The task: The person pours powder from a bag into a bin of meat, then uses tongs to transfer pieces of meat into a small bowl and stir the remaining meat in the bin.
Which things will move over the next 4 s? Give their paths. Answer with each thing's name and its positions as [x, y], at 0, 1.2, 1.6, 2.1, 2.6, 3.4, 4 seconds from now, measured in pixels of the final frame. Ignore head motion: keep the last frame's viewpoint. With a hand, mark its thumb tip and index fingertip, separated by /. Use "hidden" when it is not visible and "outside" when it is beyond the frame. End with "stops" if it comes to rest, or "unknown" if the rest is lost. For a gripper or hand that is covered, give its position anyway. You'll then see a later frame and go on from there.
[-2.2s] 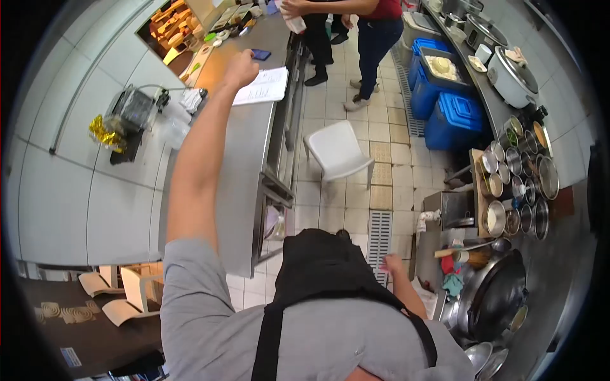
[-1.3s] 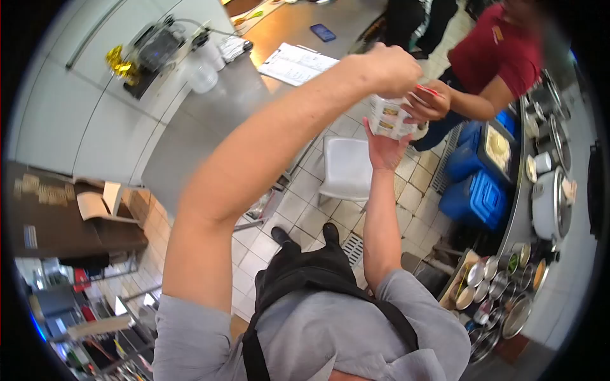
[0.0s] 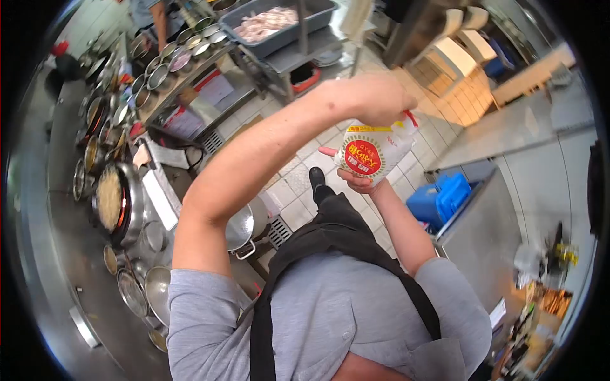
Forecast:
white powder bag with red trim: [376, 149] [269, 11] [280, 8] [287, 11] [284, 20] [281, 19] [275, 24]
left hand: [401, 119]/[398, 110] outside outside outside [259, 20]/[262, 18] [257, 5]/[257, 11] outside
right hand: [360, 138]/[323, 151] [269, 14]/[281, 15] [271, 10]/[288, 11] [275, 8]/[290, 11] [267, 22]/[283, 27] [270, 23]/[284, 29] [270, 36]/[283, 36]

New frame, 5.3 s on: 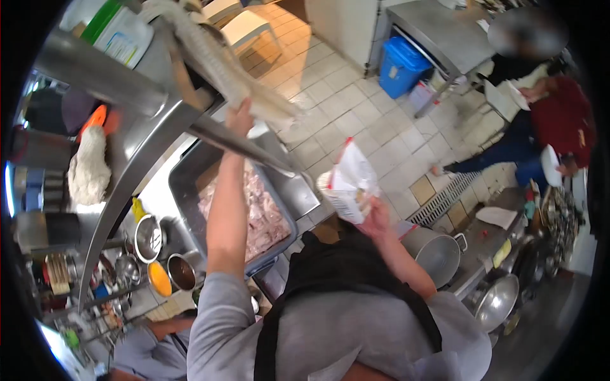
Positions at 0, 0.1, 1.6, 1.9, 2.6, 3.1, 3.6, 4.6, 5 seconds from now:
white powder bag with red trim: [349, 183] [331, 183] [243, 216] [226, 202] [229, 230] [250, 226] [232, 205] [240, 200] [266, 210]
long cream towel: [234, 78] [227, 81] [245, 95] stops
left hand: [246, 101]/[247, 103] [240, 113]/[238, 115] [213, 213]/[210, 210] [202, 197]/[196, 199] [206, 229]/[202, 230] [225, 222]/[221, 219] [207, 206]/[204, 206] [216, 196]/[212, 197] [238, 205]/[235, 202]
right hand: [371, 198]/[350, 185] [359, 198]/[338, 188] [252, 231]/[260, 208] [230, 215]/[236, 194] [239, 243]/[244, 222] [258, 234]/[262, 212] [243, 215]/[247, 195] [251, 213]/[255, 194] [278, 223]/[282, 205]

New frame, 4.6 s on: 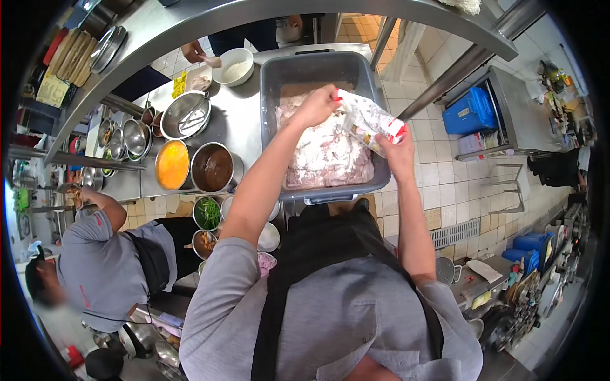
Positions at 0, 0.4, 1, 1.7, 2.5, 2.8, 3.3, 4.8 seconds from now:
white powder bag with red trim: [369, 121] [389, 144] [349, 130] [359, 130] [367, 129] [395, 143] [451, 164] [511, 207]
left hand: [340, 104]/[333, 102] [361, 124]/[357, 121] [318, 114]/[312, 111] [328, 113]/[322, 111] [360, 99]/[352, 95] [414, 115]/[409, 110] [478, 181]/[484, 177] [517, 212]/[521, 210]
right hand: [377, 138]/[388, 125] [397, 161]/[406, 149] [361, 141]/[369, 127] [371, 141]/[379, 130] [382, 146]/[378, 130] [394, 162]/[379, 147] [441, 186]/[442, 172] [513, 210]/[512, 212]

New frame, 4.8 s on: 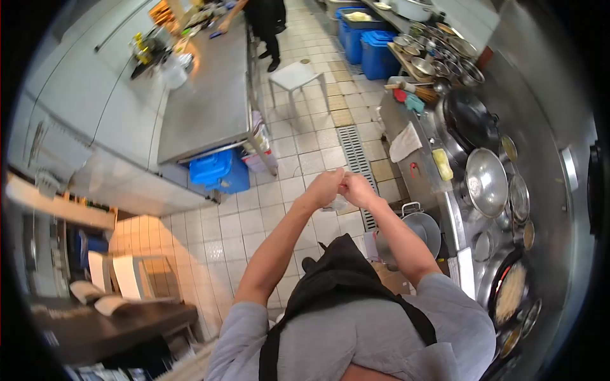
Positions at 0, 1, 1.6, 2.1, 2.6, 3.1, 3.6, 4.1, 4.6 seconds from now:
white powder bag with red trim: [335, 199] [360, 61] [365, 10] outside outside outside outside outside outside
left hand: [342, 188]/[338, 180] [283, 184]/[282, 187] [313, 43]/[308, 47] [311, 62]/[309, 63] [311, 13]/[310, 15] outside outside outside outside
right hand: [339, 189]/[341, 188] [369, 68]/[371, 70] [372, 22]/[374, 23] outside outside outside outside outside outside

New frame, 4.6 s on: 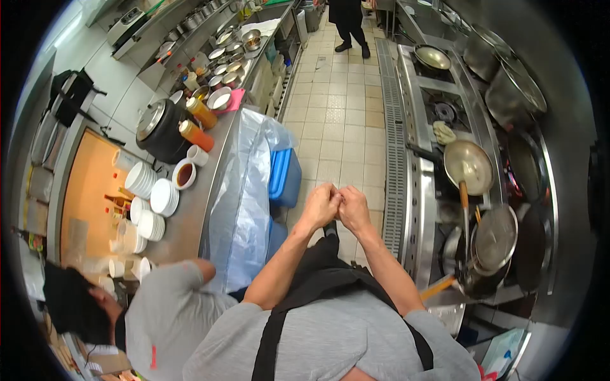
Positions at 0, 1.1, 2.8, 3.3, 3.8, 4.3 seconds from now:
white powder bag with red trim: [336, 197] [325, 35] outside hidden hidden hidden
left hand: [338, 197]/[334, 195] [275, 84]/[274, 86] [361, 101]/[360, 103] [366, 126]/[368, 129] [314, 169]/[314, 169] [295, 308]/[280, 306]
right hand: [337, 198]/[338, 195] [329, 30]/[330, 32] [292, 56]/[292, 59] [290, 81]/[286, 88] [282, 155]/[282, 159] [290, 313]/[289, 310]

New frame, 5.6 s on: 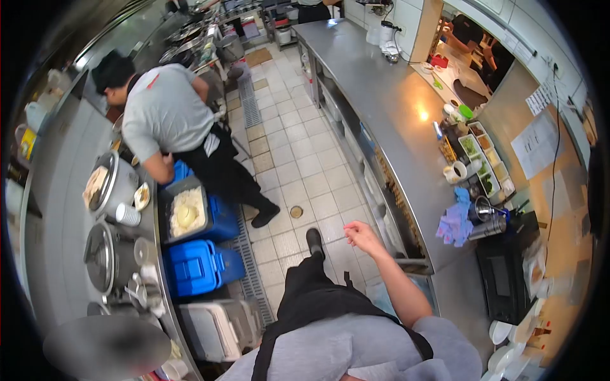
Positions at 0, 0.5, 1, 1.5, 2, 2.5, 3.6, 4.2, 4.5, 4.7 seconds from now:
left hand: [278, 313]/[277, 315] [293, 137]/[294, 139] [259, 143]/[258, 145] [250, 116]/[249, 121] [239, 54]/[239, 56] [245, 57]/[246, 59] [232, 20]/[233, 20] [220, 32]/[222, 33] [218, 30]/[219, 33] [221, 27]/[221, 29]
right hand: [346, 231]/[344, 230] [344, 145]/[346, 143] [326, 87]/[328, 89] [286, 47]/[287, 49] [280, 34]/[282, 35] [274, 16]/[275, 18] [256, 12]/[256, 13] [238, 10]/[238, 11] [226, 12]/[226, 13] [215, 15]/[216, 16]

